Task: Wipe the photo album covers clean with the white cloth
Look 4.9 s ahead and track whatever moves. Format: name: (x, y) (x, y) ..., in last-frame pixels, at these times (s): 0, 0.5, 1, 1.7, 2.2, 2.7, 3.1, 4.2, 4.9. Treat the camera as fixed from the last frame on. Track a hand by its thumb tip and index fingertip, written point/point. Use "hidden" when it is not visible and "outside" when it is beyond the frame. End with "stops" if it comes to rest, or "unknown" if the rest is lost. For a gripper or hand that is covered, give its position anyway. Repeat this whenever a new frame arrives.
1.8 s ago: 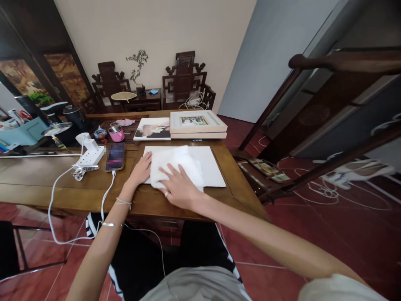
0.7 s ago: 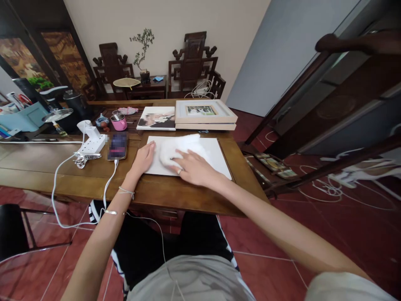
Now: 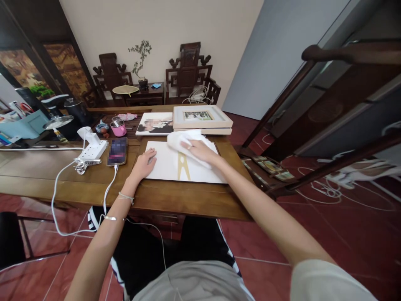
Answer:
white cloth: (191, 146) (214, 169) (209, 148) (211, 143) (217, 171) (203, 153) (191, 166) (188, 149) (182, 165)
right hand: (181, 143)/(179, 141) (204, 190)/(199, 187) (196, 155)/(194, 151) (201, 146)/(200, 145) (206, 188)/(205, 187) (186, 153)/(184, 150) (187, 187)/(181, 186) (175, 153)/(173, 150) (172, 178)/(167, 174)

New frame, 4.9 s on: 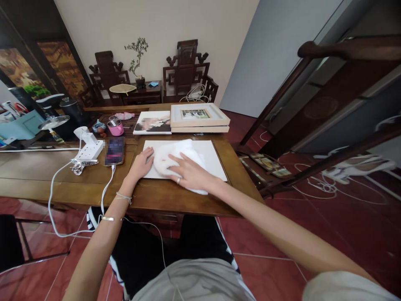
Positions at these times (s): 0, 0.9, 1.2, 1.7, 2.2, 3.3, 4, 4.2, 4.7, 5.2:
white cloth: (180, 163) (179, 158) (180, 142) (175, 162) (166, 150) (190, 143) (208, 153) (208, 143) (209, 161) (204, 156)
left hand: (154, 157)/(158, 151) (154, 158)/(157, 151) (154, 157)/(157, 150) (152, 158)/(157, 151) (146, 146)/(145, 135) (153, 157)/(157, 152) stops
right hand: (170, 177)/(164, 173) (169, 170)/(165, 166) (164, 152)/(162, 147) (173, 180)/(166, 177) (156, 166)/(151, 162) (179, 147)/(176, 144) (199, 161)/(196, 162) (195, 146)/(192, 145) (208, 176)/(207, 180) (188, 164)/(186, 163)

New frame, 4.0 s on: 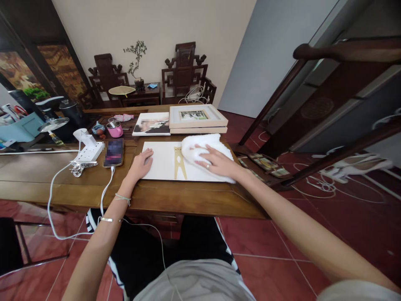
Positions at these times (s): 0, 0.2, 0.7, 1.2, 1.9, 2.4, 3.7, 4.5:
white cloth: (206, 154) (206, 144) (207, 162) (202, 157) (188, 148) (179, 155) (164, 165) (163, 143)
left hand: (152, 159)/(156, 153) (152, 159)/(156, 153) (152, 159)/(156, 154) (152, 159)/(156, 153) (152, 159)/(155, 152) (152, 159)/(155, 151) (142, 146)/(145, 139) (153, 158)/(158, 153)
right hand: (197, 162)/(194, 163) (193, 148)/(191, 146) (206, 176)/(206, 180) (187, 165)/(184, 164) (174, 158)/(169, 155) (173, 168)/(166, 166) (155, 185)/(150, 182) (150, 144)/(151, 139)

